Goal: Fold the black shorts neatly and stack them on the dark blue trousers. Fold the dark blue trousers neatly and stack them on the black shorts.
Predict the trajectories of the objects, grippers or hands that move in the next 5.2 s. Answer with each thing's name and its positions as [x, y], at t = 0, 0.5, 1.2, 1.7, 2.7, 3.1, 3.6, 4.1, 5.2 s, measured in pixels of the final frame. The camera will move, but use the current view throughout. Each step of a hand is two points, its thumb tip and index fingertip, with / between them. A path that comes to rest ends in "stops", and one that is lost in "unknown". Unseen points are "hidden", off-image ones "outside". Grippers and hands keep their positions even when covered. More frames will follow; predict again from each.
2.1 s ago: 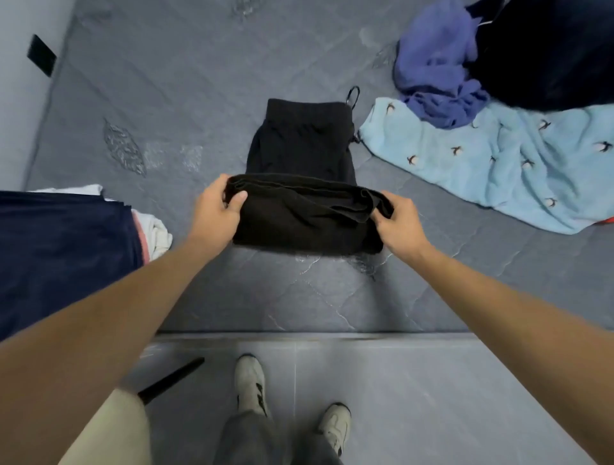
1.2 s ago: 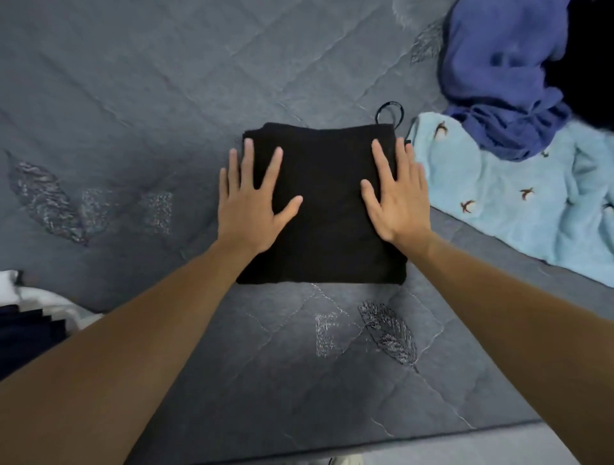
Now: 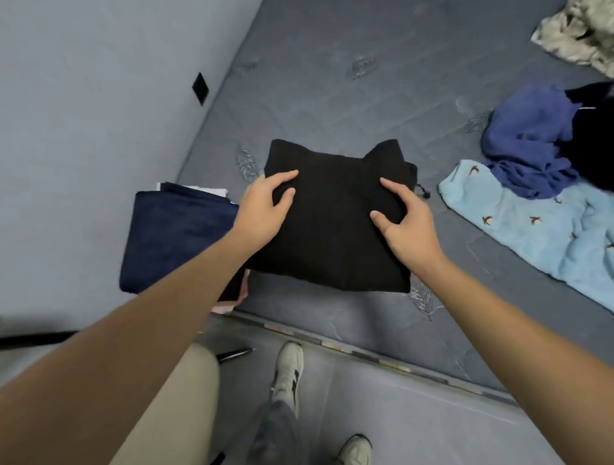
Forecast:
black shorts: [336, 219] [176, 230] [185, 243] [180, 240] [213, 220] stops
left hand: [292, 189]/[296, 172] [119, 212]/[117, 184] [177, 245]/[172, 219] [173, 247]/[167, 220] outside outside [577, 187]/[563, 161] [504, 186]/[509, 178] unknown
right hand: [373, 213]/[382, 180] [211, 226]/[222, 191] [186, 247]/[187, 219] [188, 249]/[196, 220] unknown

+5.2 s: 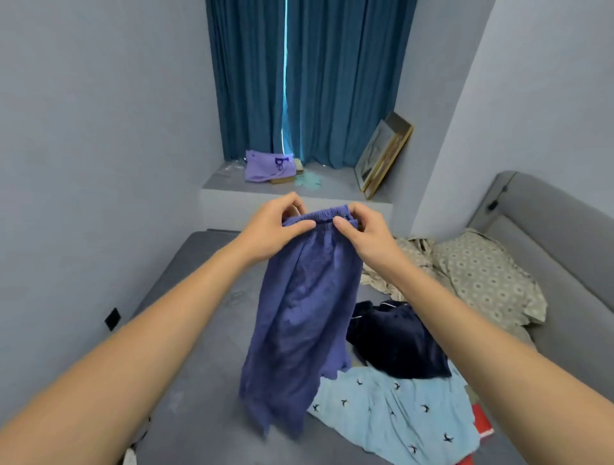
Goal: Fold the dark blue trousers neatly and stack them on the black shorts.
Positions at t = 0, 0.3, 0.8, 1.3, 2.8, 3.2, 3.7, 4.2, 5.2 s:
purplish-blue trousers: [302, 312] [310, 320] [311, 379] [208, 363] [245, 358] [233, 377] [214, 377] [217, 360] [238, 403]
left hand: [312, 224]/[301, 222] [297, 238]/[294, 228] [261, 205]/[257, 203] [218, 216]/[229, 200] [142, 219]/[148, 219] [175, 238]/[200, 246] [232, 238]/[216, 228] [183, 202]/[168, 209] [169, 262]/[174, 249]
right hand: [337, 220]/[337, 225] [334, 207]/[337, 215] [319, 223]/[342, 212] [231, 222]/[236, 221] [321, 236]/[328, 227] [272, 250]/[272, 247] [244, 249]/[222, 232] [253, 261]/[276, 260] [266, 262]/[271, 250]

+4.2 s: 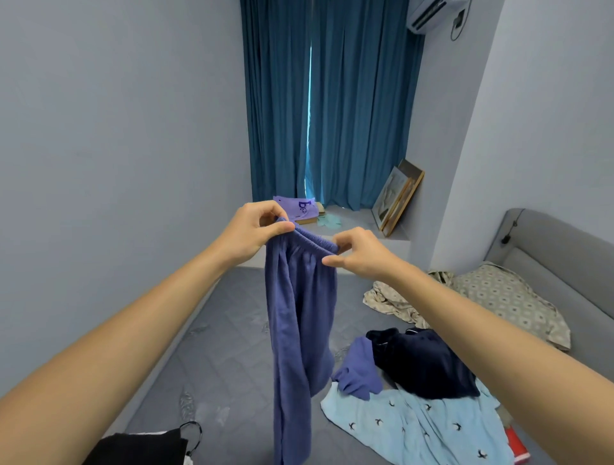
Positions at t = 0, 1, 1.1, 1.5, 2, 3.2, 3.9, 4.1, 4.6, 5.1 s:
purplish-blue trousers: [300, 331] [318, 362] [318, 369] [323, 385] [317, 379] [294, 421] [293, 444] [293, 445] [288, 460] outside
left hand: [293, 224]/[285, 228] [284, 258]/[285, 251] [283, 262]/[284, 256] [287, 270]/[289, 264] [283, 285]/[286, 282] [282, 443]/[274, 422] outside outside outside outside
right hand: [326, 262]/[339, 262] [339, 259]/[342, 251] [340, 264]/[345, 255] [347, 271]/[351, 263] [324, 288]/[325, 282] [303, 446]/[303, 427] outside outside outside outside

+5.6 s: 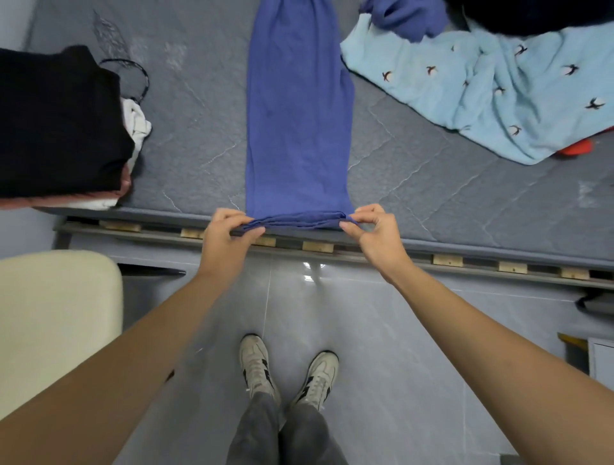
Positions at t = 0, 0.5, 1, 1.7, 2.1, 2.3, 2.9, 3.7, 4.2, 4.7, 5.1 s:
purplish-blue trousers: [299, 110] [296, 70] [294, 35] [293, 27] [294, 36] [294, 44] [299, 87] [297, 68] [299, 68] [279, 62] outside
left hand: [261, 230]/[258, 226] [258, 103]/[256, 116] outside [286, 72]/[283, 48] [266, 115]/[274, 85] [252, 119]/[269, 94] [265, 148]/[263, 149] [282, 97]/[271, 69] [277, 61]/[272, 76] [253, 56]/[253, 52] outside
right hand: [342, 225]/[343, 222] [339, 106]/[339, 118] outside [304, 76]/[304, 50] [338, 115]/[321, 85] [348, 125]/[323, 101] [352, 147]/[352, 150] [318, 90]/[323, 68] [325, 64]/[341, 77] [306, 69]/[317, 47] [189, 9]/outside

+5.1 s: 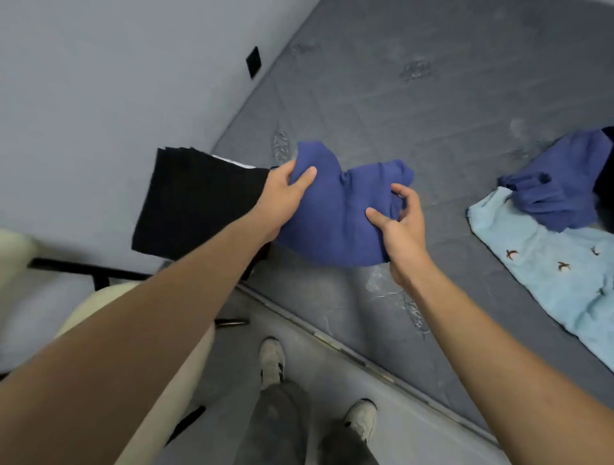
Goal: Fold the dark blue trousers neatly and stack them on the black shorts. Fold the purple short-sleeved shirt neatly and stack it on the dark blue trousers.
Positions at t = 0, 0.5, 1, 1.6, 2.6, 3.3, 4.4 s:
purplish-blue trousers: [341, 209] [183, 192] [186, 206] [322, 206] hidden hidden hidden
purple short-sleeved floral shirt: [561, 180] [561, 180] [561, 180] [561, 180] [563, 139] outside hidden
left hand: [313, 172]/[316, 174] [153, 163]/[156, 160] [212, 211]/[211, 184] [459, 207]/[454, 184] outside unknown
right hand: [367, 211]/[387, 187] [230, 205]/[246, 185] [244, 219]/[262, 197] [492, 232]/[512, 210] outside unknown

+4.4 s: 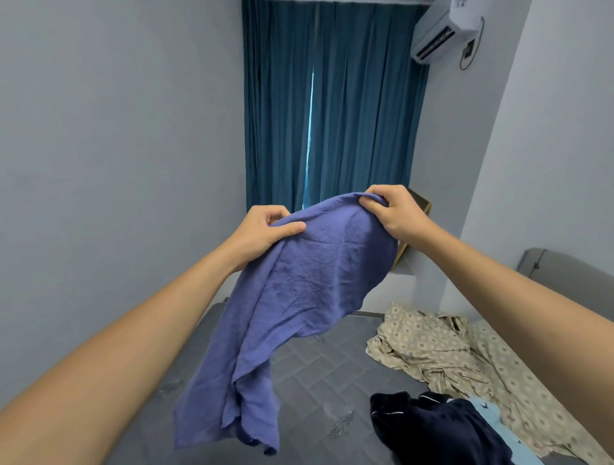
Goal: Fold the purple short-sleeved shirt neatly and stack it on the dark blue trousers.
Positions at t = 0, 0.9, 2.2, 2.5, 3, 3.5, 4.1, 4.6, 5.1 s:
purple short-sleeved floral shirt: [293, 288] [318, 294] [325, 323] [314, 321] [326, 373] [306, 366] [320, 352] [322, 360] [347, 382]
left hand: [305, 224]/[294, 233] [292, 291]/[280, 298] [327, 230]/[325, 239] [318, 247]/[320, 252] [329, 346]/[321, 338] [311, 288]/[309, 307] [305, 262]/[311, 281] [291, 257]/[278, 274] [337, 293]/[340, 291]
right hand: [362, 197]/[363, 212] [379, 196]/[393, 209] [325, 305]/[339, 304] [330, 288]/[344, 295] [323, 279]/[329, 285] [339, 288]/[331, 281] [332, 296]/[341, 300] [368, 283]/[360, 288] [341, 282]/[337, 291]

